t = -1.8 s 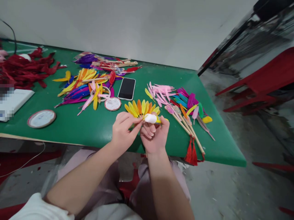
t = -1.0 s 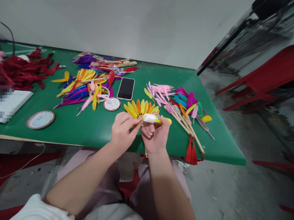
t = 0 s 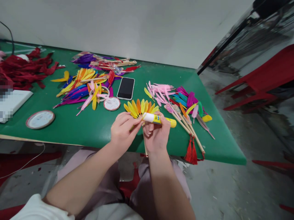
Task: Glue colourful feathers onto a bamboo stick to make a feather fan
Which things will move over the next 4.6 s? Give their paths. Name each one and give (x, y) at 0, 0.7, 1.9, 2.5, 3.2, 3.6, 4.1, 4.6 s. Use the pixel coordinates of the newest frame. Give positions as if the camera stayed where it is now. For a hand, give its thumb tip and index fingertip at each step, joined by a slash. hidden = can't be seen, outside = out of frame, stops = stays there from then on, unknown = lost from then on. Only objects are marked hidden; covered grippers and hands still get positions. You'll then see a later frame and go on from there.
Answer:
yellow and white glue stick: (159, 120) (163, 118) (171, 112) (172, 117) stops
left hand: (141, 123)/(142, 121) (142, 119)/(138, 120) (139, 120)/(136, 120) (136, 122)/(141, 122) (138, 121)/(137, 120) (135, 119)/(140, 118) (134, 119)/(142, 116) (133, 116)/(129, 102)
right hand: (163, 114)/(156, 115) (169, 113)/(162, 114) (171, 115)/(173, 112) (164, 118)/(173, 113) (163, 117)/(172, 113) (176, 117)/(176, 116) (142, 124)/(141, 126) (146, 122)/(144, 122)

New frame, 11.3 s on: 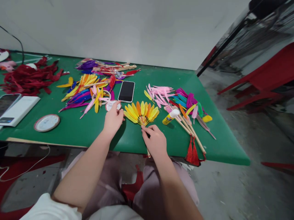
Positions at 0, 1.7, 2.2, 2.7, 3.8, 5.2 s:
yellow and orange feather fan: (143, 119) (143, 119) (143, 119) (143, 119) (140, 101) (142, 99)
yellow feather: (131, 118) (131, 118) (131, 118) (131, 118) (123, 98) (122, 103)

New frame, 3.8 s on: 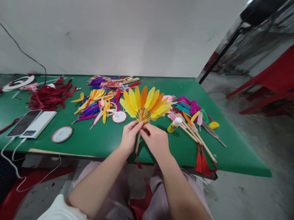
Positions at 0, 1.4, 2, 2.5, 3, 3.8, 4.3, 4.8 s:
yellow feather: (128, 109) (127, 113) stops
right hand: (141, 128)/(143, 132) (145, 122)/(146, 121) (144, 122)/(144, 123) (145, 122)/(144, 124) (144, 122)/(143, 124) (144, 122)/(145, 126) stops

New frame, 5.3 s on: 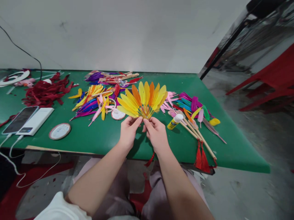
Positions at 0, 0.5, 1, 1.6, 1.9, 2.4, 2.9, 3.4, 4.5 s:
left hand: (142, 118)/(141, 118) (139, 116)/(139, 116) (132, 111)/(132, 114) (132, 112)/(132, 114) (132, 111)/(132, 112) (136, 113)/(137, 118) (142, 117)/(141, 118) stops

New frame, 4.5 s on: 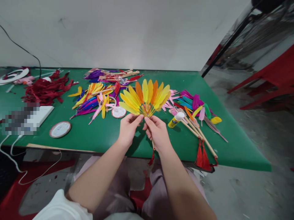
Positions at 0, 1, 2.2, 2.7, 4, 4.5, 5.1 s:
left hand: (143, 116)/(142, 118) (143, 115)/(141, 117) (140, 114)/(140, 115) (141, 115)/(140, 116) (142, 114)/(140, 116) (142, 114)/(140, 116) (137, 113)/(138, 119)

